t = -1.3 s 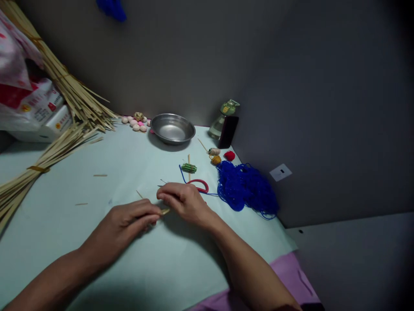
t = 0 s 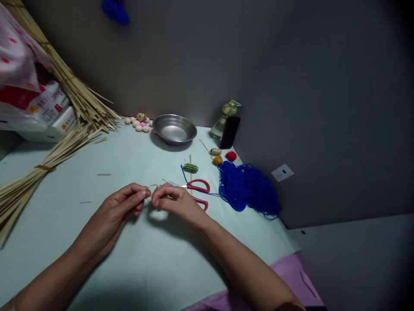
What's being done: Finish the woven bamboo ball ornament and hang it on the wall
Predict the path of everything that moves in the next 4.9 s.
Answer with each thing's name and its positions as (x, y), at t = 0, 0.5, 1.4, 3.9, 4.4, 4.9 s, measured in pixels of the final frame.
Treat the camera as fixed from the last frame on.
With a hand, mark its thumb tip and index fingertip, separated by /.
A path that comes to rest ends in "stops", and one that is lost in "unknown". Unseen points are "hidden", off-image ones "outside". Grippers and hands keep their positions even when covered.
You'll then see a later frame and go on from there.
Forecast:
thin bamboo strip: (152, 188) (143, 186) (148, 188) hidden (166, 207) (146, 188)
left hand: (149, 191)/(149, 197) (143, 187)/(142, 192) (146, 195)/(148, 197) unknown
right hand: (149, 205)/(153, 206) (143, 223)/(150, 218) (149, 206)/(148, 212) unknown

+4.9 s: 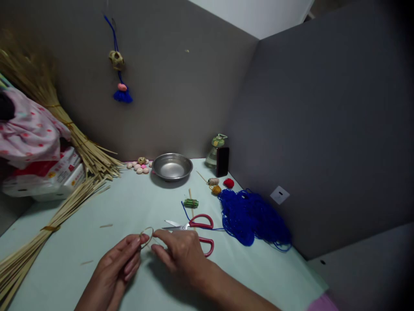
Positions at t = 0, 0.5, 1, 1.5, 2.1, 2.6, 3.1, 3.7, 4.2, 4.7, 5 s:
thin bamboo strip: (148, 236) (148, 233) (152, 237) (145, 235) (160, 247) (164, 249) (151, 240) (153, 238) (153, 242) (159, 243) (152, 240)
right hand: (151, 249)/(148, 240) (151, 250)/(144, 236) (153, 251)/(149, 243) (145, 254)/(146, 255) outside/(143, 310) (165, 226)/(169, 230) (154, 245)/(153, 241) (154, 247)/(151, 246) (138, 307)/(150, 310) (162, 229)/(167, 231) (157, 245)/(151, 240)

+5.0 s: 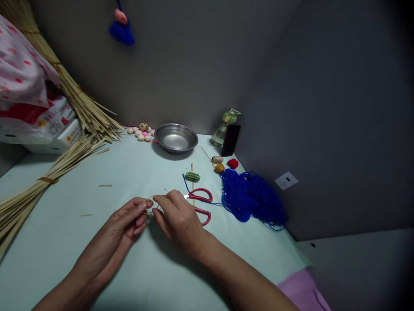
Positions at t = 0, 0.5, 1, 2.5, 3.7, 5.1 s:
thin bamboo strip: (151, 204) (145, 200) (168, 225) (177, 234) (155, 203) (150, 200)
left hand: (152, 206)/(147, 209) (144, 197)/(141, 202) (165, 226)/(165, 238) (172, 239)/(176, 248) (154, 206)/(153, 206) (147, 201)/(147, 205)
right hand: (156, 209)/(151, 204) (149, 222)/(147, 222) (163, 200)/(169, 203) (166, 199)/(173, 205) (155, 211)/(154, 207) (158, 208)/(152, 204)

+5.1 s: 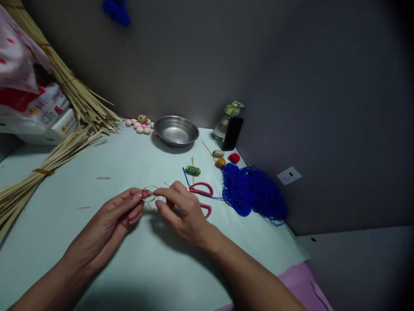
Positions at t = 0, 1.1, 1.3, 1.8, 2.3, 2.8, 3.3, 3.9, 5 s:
thin bamboo strip: (149, 194) (169, 216) (173, 221) (154, 197) (157, 199) (149, 192) (169, 210) (151, 195) (154, 194)
right hand: (158, 201)/(152, 197) (160, 206)/(164, 210) (164, 191)/(170, 195) (162, 195)/(161, 193) (160, 200)/(155, 201) (149, 228)/(151, 225) (163, 194)/(167, 197) (155, 204)/(149, 197) (156, 203)/(151, 191)

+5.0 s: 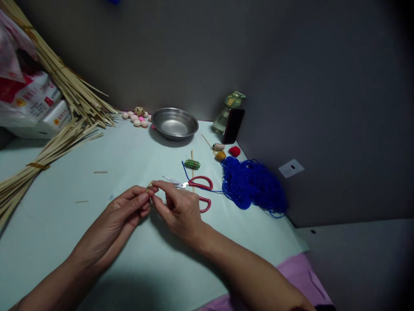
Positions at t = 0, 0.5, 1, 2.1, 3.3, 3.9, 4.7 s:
thin bamboo strip: (151, 187) (151, 187) (152, 193) (154, 191) (160, 197) (153, 193) (158, 196)
left hand: (153, 194)/(151, 199) (152, 195)/(149, 203) (153, 196)/(148, 209) (151, 194)/(150, 202) (151, 199)/(152, 207) (148, 192)/(146, 201) (154, 198)/(152, 206)
right hand: (153, 197)/(149, 185) (151, 201)/(145, 190) (153, 202)/(151, 203) (157, 198)/(161, 195) (169, 180)/(162, 183) (158, 196)/(158, 190) (154, 197)/(153, 202)

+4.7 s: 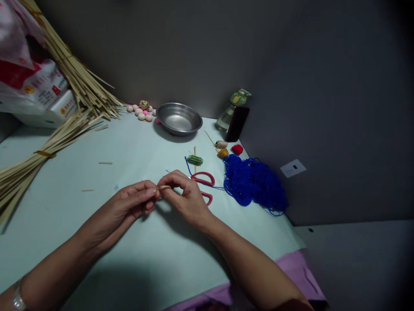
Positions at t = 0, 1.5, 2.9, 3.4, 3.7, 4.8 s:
thin bamboo strip: (163, 187) (155, 176) (160, 181) (149, 177) (154, 192) (159, 189)
left hand: (159, 189)/(157, 197) (154, 179)/(155, 183) (160, 185)/(158, 190) (149, 175)/(147, 180) (158, 185)/(154, 193) (155, 180)/(157, 188)

